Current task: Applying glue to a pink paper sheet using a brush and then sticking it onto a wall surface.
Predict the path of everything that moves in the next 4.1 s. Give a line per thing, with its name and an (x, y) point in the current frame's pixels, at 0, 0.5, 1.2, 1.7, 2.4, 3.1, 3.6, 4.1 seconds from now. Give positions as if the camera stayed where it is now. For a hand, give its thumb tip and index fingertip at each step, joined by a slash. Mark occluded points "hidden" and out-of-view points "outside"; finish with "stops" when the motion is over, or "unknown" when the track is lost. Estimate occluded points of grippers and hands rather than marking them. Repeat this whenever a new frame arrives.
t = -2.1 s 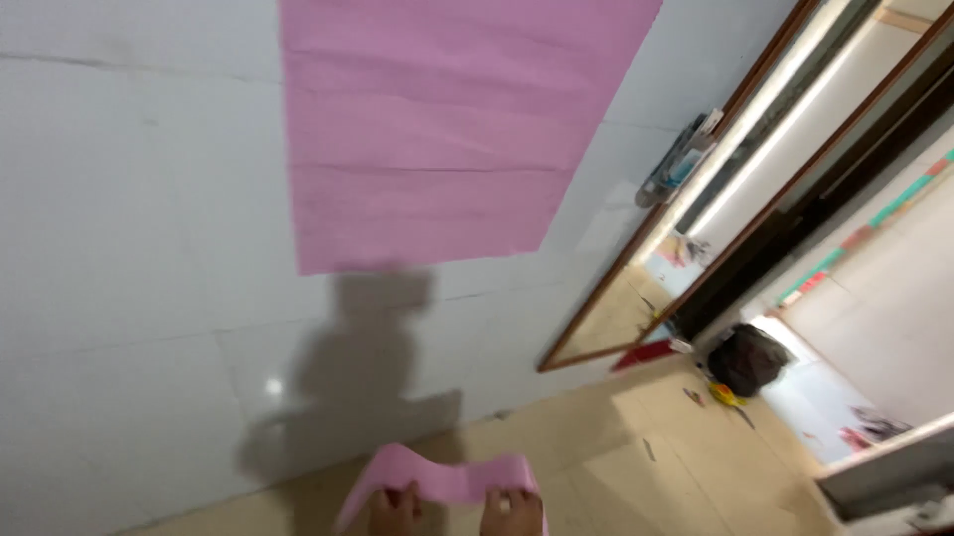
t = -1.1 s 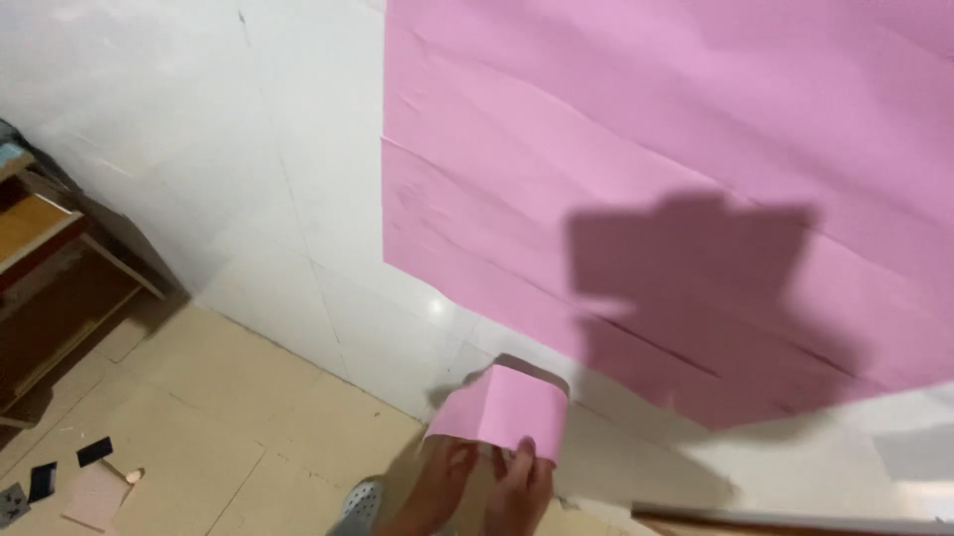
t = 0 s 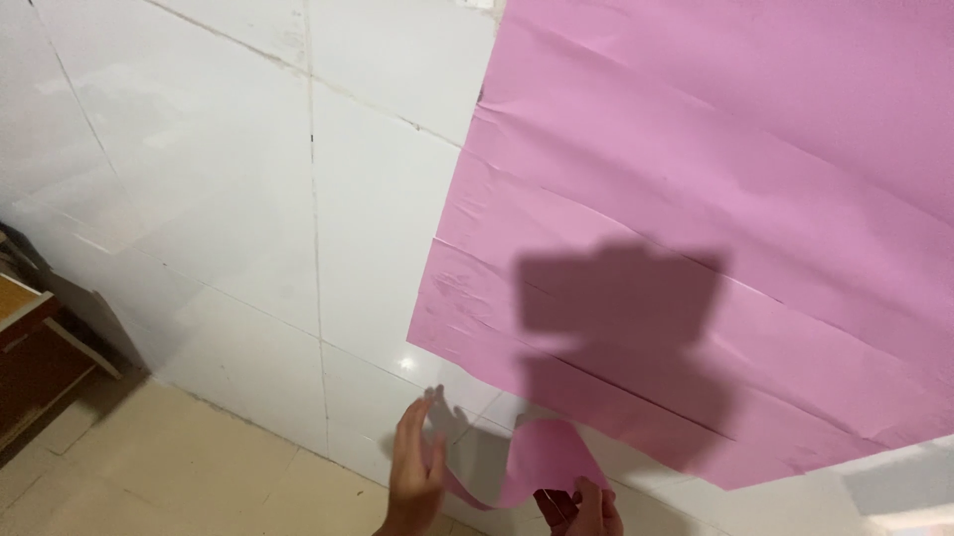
pink paper strip: (540, 454) (523, 432) (499, 455) (508, 461) (524, 440) (542, 423) (545, 429) (555, 433)
left hand: (438, 438)/(431, 401) outside (454, 462)/(449, 463) (454, 391)/(448, 390) (451, 391)/(442, 366) (453, 399)/(427, 355) stops
right hand: (578, 480)/(576, 496) (566, 477)/(562, 489) (573, 502)/(575, 535) (572, 493)/(570, 509) (593, 482)/(587, 483) (629, 448)/(622, 439) (669, 483)/(664, 480) (699, 485)/(683, 482)

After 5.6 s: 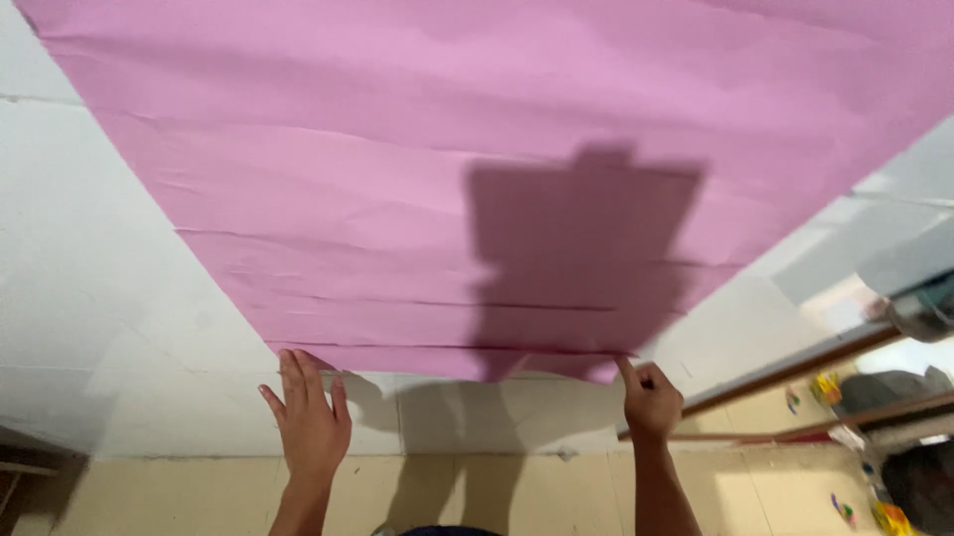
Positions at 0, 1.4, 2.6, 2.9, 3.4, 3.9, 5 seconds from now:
left hand: (338, 384)/(299, 353) (317, 352)/(303, 345) (309, 358)/(304, 344) (330, 369)/(299, 354) (316, 366)/(289, 350) (325, 373)/(291, 349) (325, 365)/(278, 347)
right hand: (622, 361)/(636, 393) (549, 373)/(589, 357) (566, 359)/(581, 352) (558, 362)/(582, 346) (587, 352)/(597, 359) (611, 374)/(628, 367) (636, 368)/(637, 365)

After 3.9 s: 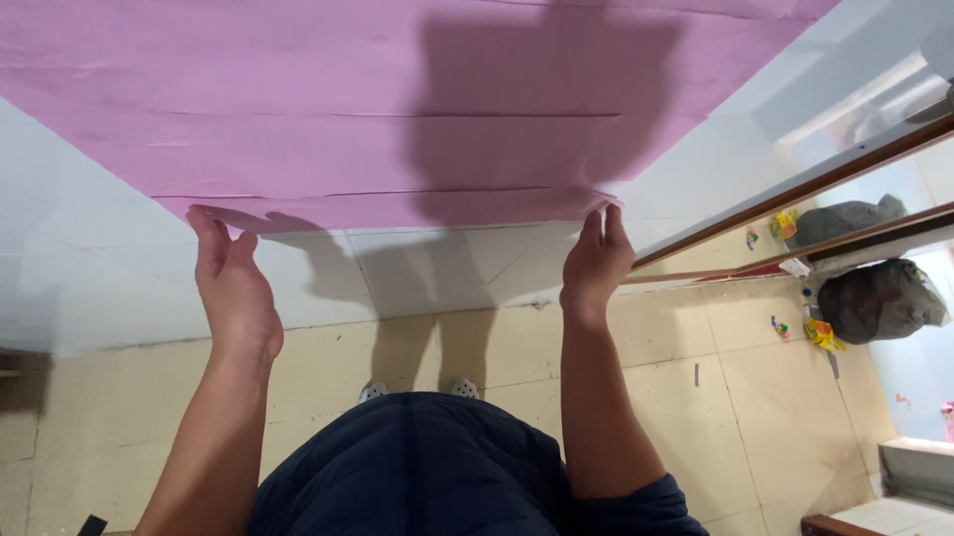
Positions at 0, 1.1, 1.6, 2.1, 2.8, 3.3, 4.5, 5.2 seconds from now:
pink paper strip: (395, 210) (390, 215) (412, 212) (412, 213) (415, 211) (412, 219) (399, 214) (398, 213)
left hand: (244, 237)/(191, 212) (243, 228)/(173, 212) (246, 218)/(174, 209) (249, 221)/(175, 211) (251, 220)/(179, 215) (246, 247)/(178, 216) (328, 233)/(363, 206) (197, 238)/(238, 204)
right hand: (594, 214)/(612, 206) (623, 205)/(624, 201) (624, 201)/(625, 200) (628, 198)/(625, 197) (632, 188)/(630, 186) (632, 191)/(633, 189) (453, 246)/(437, 200) (549, 234)/(561, 192)

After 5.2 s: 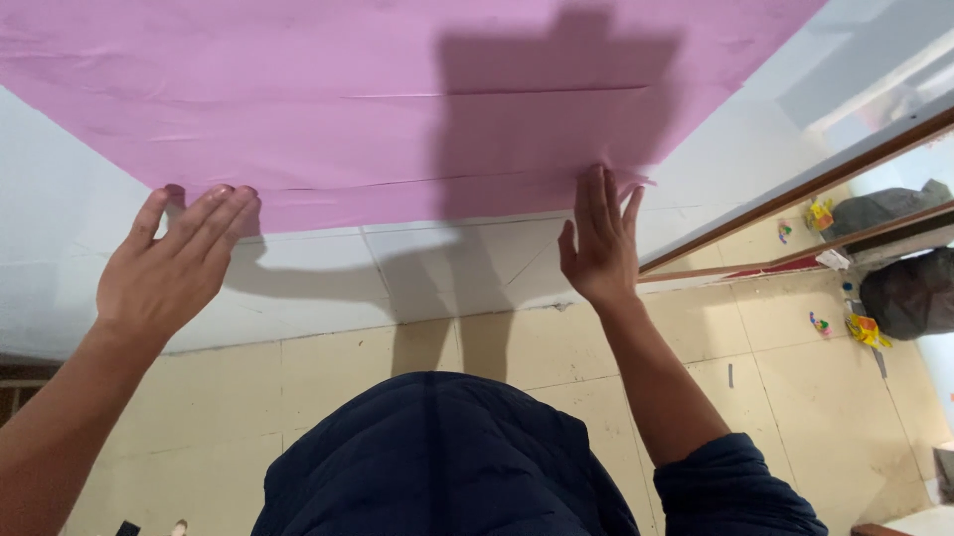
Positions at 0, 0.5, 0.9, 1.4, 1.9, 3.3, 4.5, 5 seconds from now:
left hand: (213, 233)/(253, 198) (225, 247)/(251, 200) (448, 255)/(474, 220) (564, 191)/(603, 171) (555, 195)/(597, 172) (384, 208)/(400, 203) (334, 246)/(346, 227) (304, 209)/(322, 193)
right hand: (571, 223)/(584, 178) (590, 226)/(621, 183) (585, 219)/(621, 177) (591, 227)/(624, 182) (588, 223)/(626, 181) (642, 184)/(626, 196) (474, 243)/(459, 228) (525, 185)/(502, 189)

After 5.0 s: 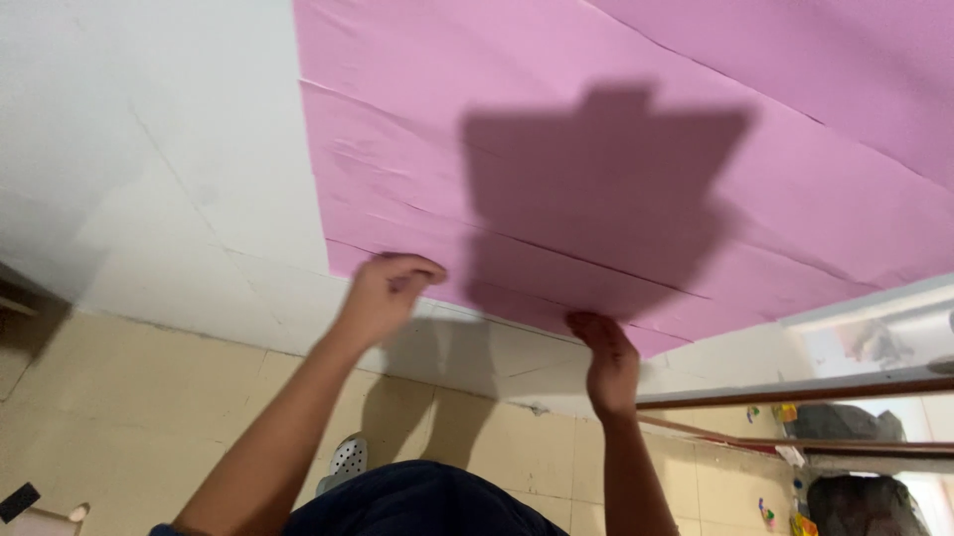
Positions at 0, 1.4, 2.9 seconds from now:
left hand: (425, 279)/(446, 273) (397, 333)/(415, 327) (603, 341)/(603, 343)
right hand: (595, 320)/(574, 314) (575, 367)/(568, 360) (627, 363)/(621, 360)

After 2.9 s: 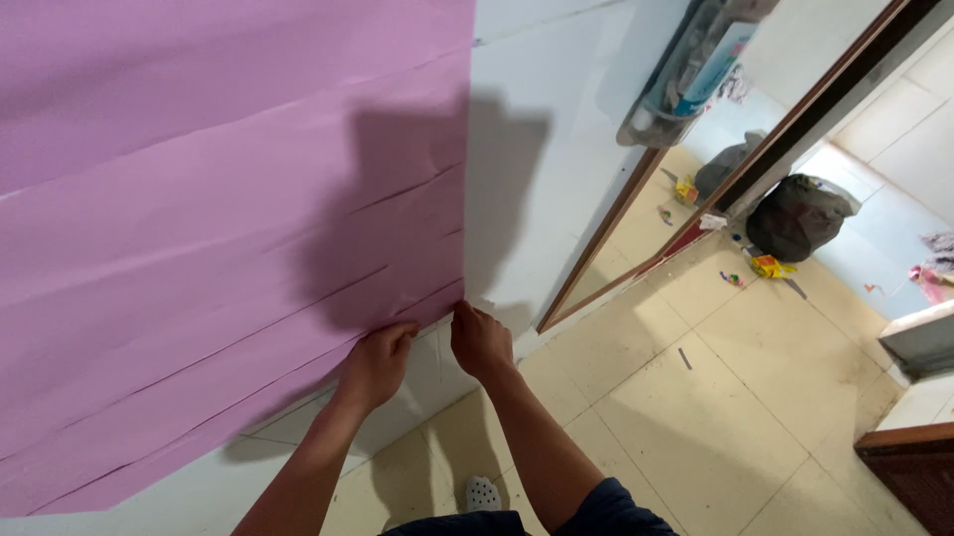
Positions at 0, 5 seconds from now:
left hand: (408, 334)/(421, 329) outside
right hand: (460, 321)/(457, 321) (406, 359)/(417, 304)

